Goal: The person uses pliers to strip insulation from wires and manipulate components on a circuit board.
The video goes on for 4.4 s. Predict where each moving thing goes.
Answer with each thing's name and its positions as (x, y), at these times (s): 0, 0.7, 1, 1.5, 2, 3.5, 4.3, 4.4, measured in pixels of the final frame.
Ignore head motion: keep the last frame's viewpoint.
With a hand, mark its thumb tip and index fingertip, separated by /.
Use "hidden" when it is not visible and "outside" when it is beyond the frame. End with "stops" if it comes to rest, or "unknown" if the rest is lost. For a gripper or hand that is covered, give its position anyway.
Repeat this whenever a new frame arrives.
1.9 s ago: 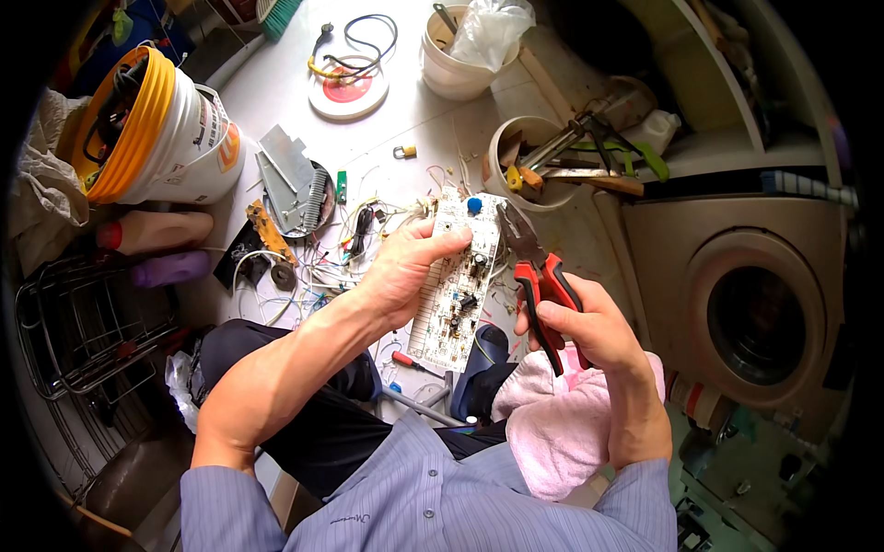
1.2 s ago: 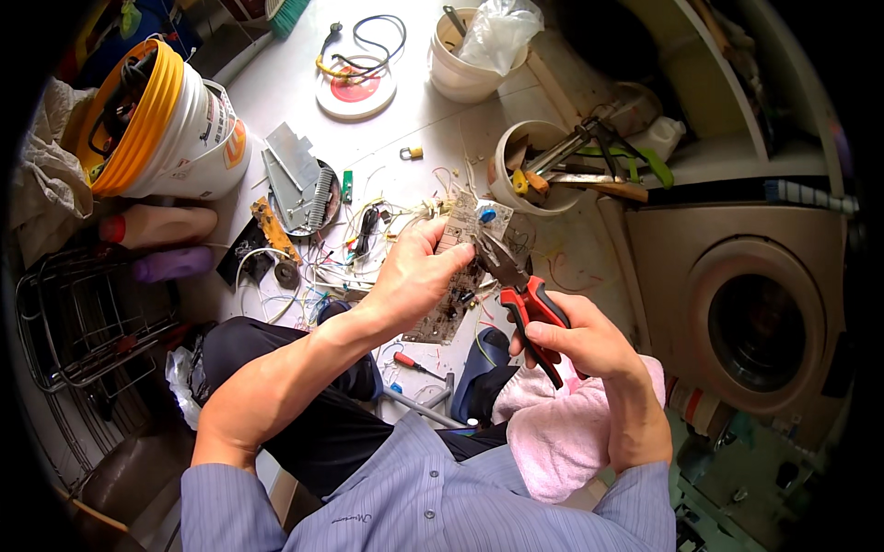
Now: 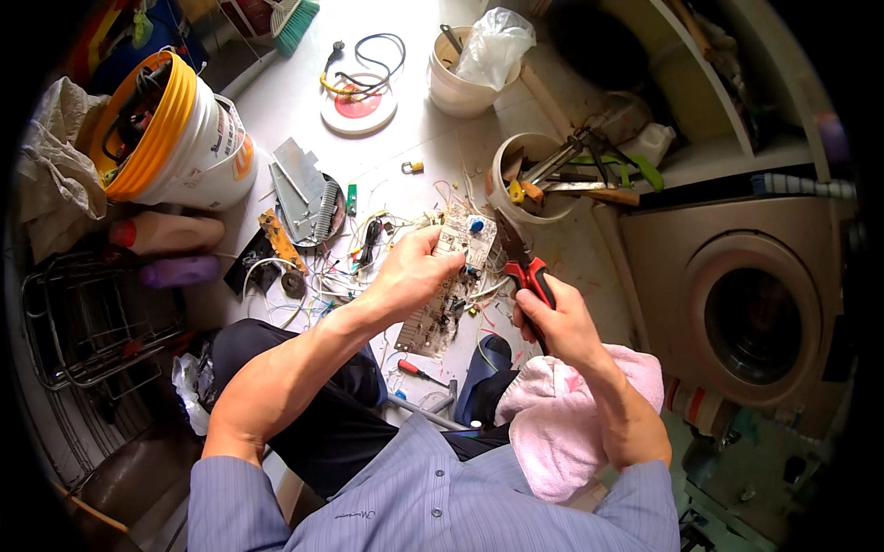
white and green circuit board: (449, 286) (464, 238) (467, 240) (461, 247) (464, 270) (460, 237) (458, 244) (445, 282)
large red and black pliers: (524, 268) (505, 292) (502, 291) (496, 297) (502, 285) (504, 289) (495, 293) (493, 290)
left hand: (460, 255)/(467, 249) (454, 250)/(462, 234) (456, 253)/(462, 239) (451, 259)/(454, 253) (469, 241)/(477, 228) (454, 252)/(461, 238) (453, 256)/(453, 250) (457, 259)/(461, 253)
right hand: (519, 294)/(516, 301) (513, 319)/(506, 326) (511, 320)/(506, 327) (496, 322)/(495, 329) (514, 307)/(495, 322) (512, 321)/(497, 315) (494, 320)/(495, 328) (494, 315)/(497, 318)

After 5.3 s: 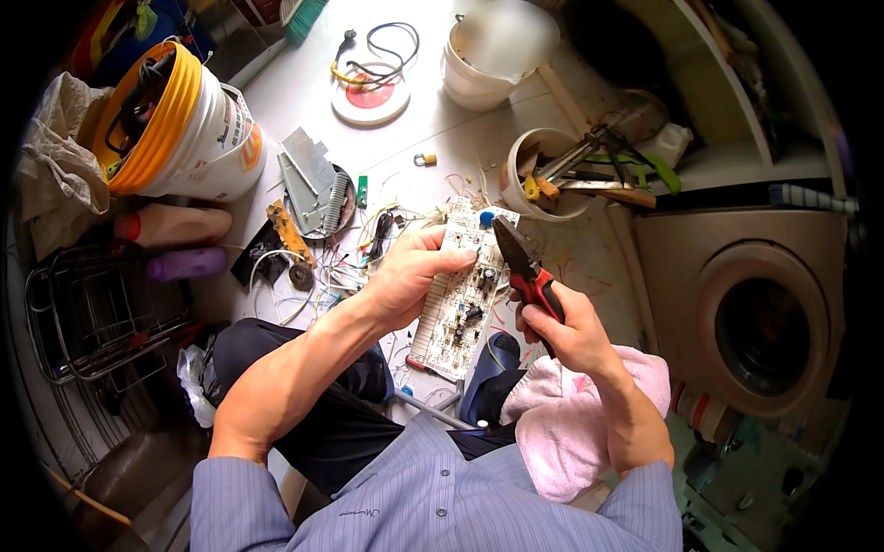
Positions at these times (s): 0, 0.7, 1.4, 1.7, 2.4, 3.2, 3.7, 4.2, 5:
white and green circuit board: (463, 290) (438, 228) (364, 212) (445, 279) (487, 287) (518, 294) (521, 295) (518, 300) (510, 288)
large red and black pliers: (529, 279) (588, 248) (499, 256) (512, 248) (534, 256) (560, 264) (561, 267) (557, 268) (550, 264)
left hand: (473, 255)/(490, 243) (415, 175)/(442, 169) (320, 172)/(340, 163) (419, 239)/(439, 234) (475, 272)/(485, 257) (512, 276)/(517, 273) (517, 279)/(520, 273) (514, 280)/(517, 279) (515, 277)/(512, 260)
right hand: (525, 310)/(520, 303) (572, 268)/(562, 257) (496, 287)/(487, 277) (487, 296)/(486, 267) (520, 298)/(517, 281) (553, 302)/(542, 284) (552, 305)/(543, 292) (547, 304)/(539, 293) (539, 306)/(536, 287)

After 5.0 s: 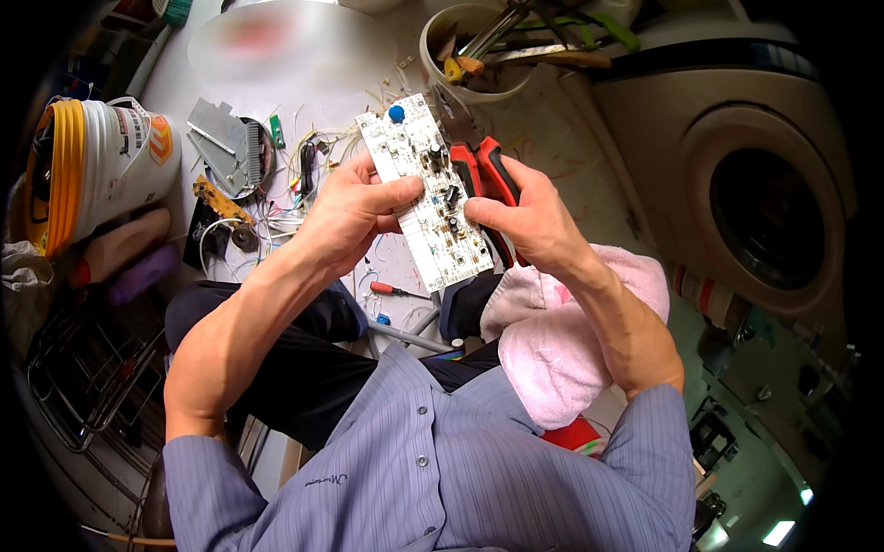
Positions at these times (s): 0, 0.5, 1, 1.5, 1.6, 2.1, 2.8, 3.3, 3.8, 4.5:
white and green circuit board: (427, 193) (421, 196) (422, 195) (428, 210) (427, 209) (417, 205) (420, 216) (419, 210) (420, 210) (426, 191)
large red and black pliers: (475, 152) (470, 152) (471, 153) (470, 148) (469, 148) (462, 154) (461, 150) stops
left hand: (425, 180)/(424, 158) (420, 191)/(418, 163) (419, 203)/(423, 168) (425, 211)/(429, 181) (424, 209)/(428, 179) (421, 189)/(423, 175) (417, 185)/(433, 179) (413, 191)/(429, 175) (419, 200)/(430, 177) (403, 179)/(427, 153)
right hand: (470, 208)/(465, 184) (465, 207)/(459, 184) (467, 200)/(462, 186) (464, 196)/(462, 183) (463, 197)/(463, 183) (458, 205)/(459, 181) (458, 203)/(453, 177) (459, 202)/(461, 175) (457, 200)/(459, 177) (451, 195)/(444, 167)

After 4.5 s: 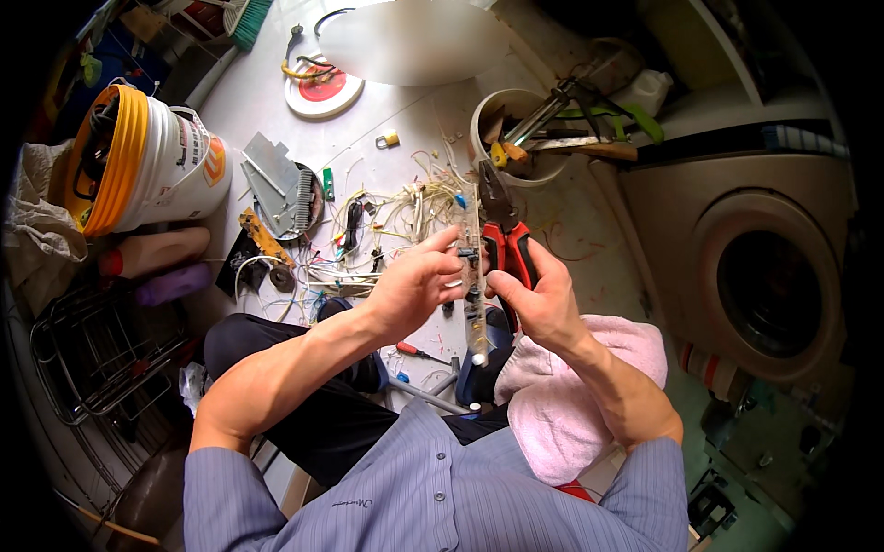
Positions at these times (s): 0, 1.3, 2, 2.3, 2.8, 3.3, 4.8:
white and green circuit board: (474, 268) (447, 269) (441, 242) (456, 254) (448, 345) (365, 333) (276, 289)
large red and black pliers: (506, 232) (526, 210) (529, 203) (573, 173) (545, 230) (551, 230) (437, 225)
left hand: (458, 256)/(477, 235) (427, 209)/(494, 234) (422, 197)/(486, 209) (432, 212)/(502, 222) (440, 311)/(505, 310) (304, 301)/(380, 273) (259, 283)/(263, 288)
right hand: (495, 274)/(490, 249) (511, 256)/(506, 237) (511, 245)/(513, 228) (534, 221)/(548, 204) (517, 272)/(524, 252) (530, 254)/(526, 246) (433, 257)/(440, 251)

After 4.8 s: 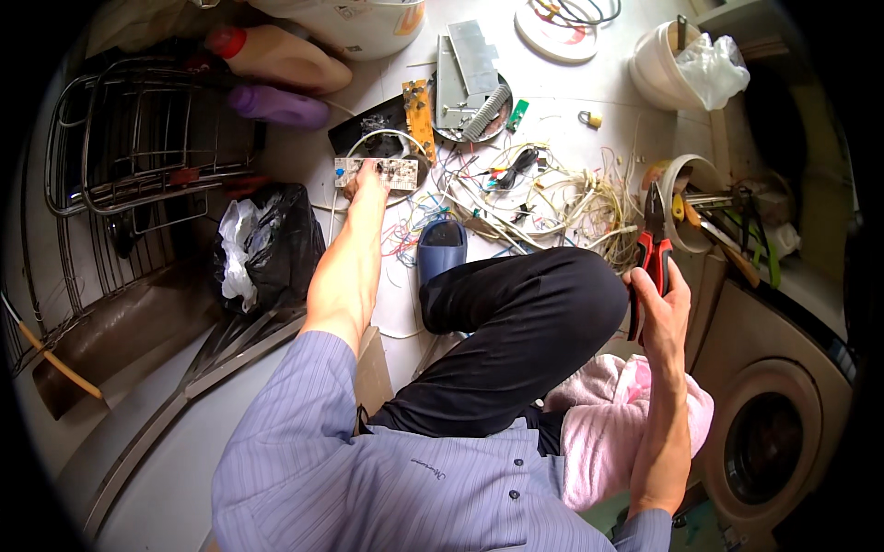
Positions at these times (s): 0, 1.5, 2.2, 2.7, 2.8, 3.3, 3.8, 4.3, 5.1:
white and green circuit board: (377, 174) (406, 185) (404, 177) (406, 193) (417, 182) (684, 159) (709, 301) (680, 292) (675, 314)
large red and black pliers: (653, 244) (645, 247) (643, 245) (666, 237) (711, 246) (764, 251) (777, 292) (750, 271) (739, 283)
left hand: (364, 158)/(362, 165) (424, 192)/(389, 180) (411, 200)/(399, 187) (406, 183)/(423, 181) (421, 172)/(437, 170) (704, 172)/(688, 172) (708, 315)/(706, 304) (688, 306)/(687, 298) (670, 332)/(684, 314)
right hand: (637, 268)/(638, 264) (632, 274)/(633, 273) (632, 273)/(633, 274) (649, 263)/(652, 256) (680, 259)/(683, 242) (738, 260)/(732, 239) (752, 293)/(750, 282) (723, 283)/(719, 270) (711, 291)/(708, 284)

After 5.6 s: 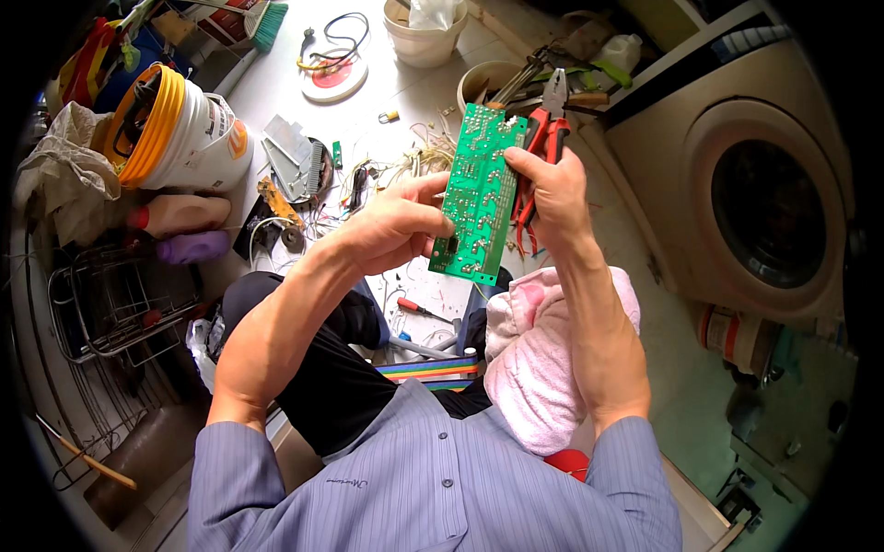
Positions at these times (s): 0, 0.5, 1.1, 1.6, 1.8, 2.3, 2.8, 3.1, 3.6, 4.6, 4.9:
white and green circuit board: (478, 193) (451, 195) (430, 185) (422, 186) (422, 188) (417, 168) (405, 178) (405, 174) (401, 166) (394, 169) (388, 180)
large red and black pliers: (548, 124) (510, 118) (474, 115) (464, 117) (463, 118) (471, 113) (458, 111) (460, 109) (467, 99) (468, 109) (449, 124)
left hand: (452, 231)/(483, 185) (429, 251)/(459, 194) (426, 217)/(437, 195) (422, 214)/(431, 199) (421, 215)/(430, 200) (396, 202)/(398, 190) (360, 180)/(369, 166) (360, 170)/(367, 148) (343, 167)/(333, 123) (362, 154)/(351, 133) (364, 162)/(346, 147)
right hand: (512, 148)/(509, 138) (478, 147)/(478, 145) (451, 147)/(455, 143) (443, 150)/(450, 147) (443, 152)/(451, 149) (460, 122)/(455, 137) (440, 151)/(441, 135) (442, 150)/(442, 132) (449, 144)/(448, 124) (442, 147)/(445, 125) (431, 155)/(429, 135)

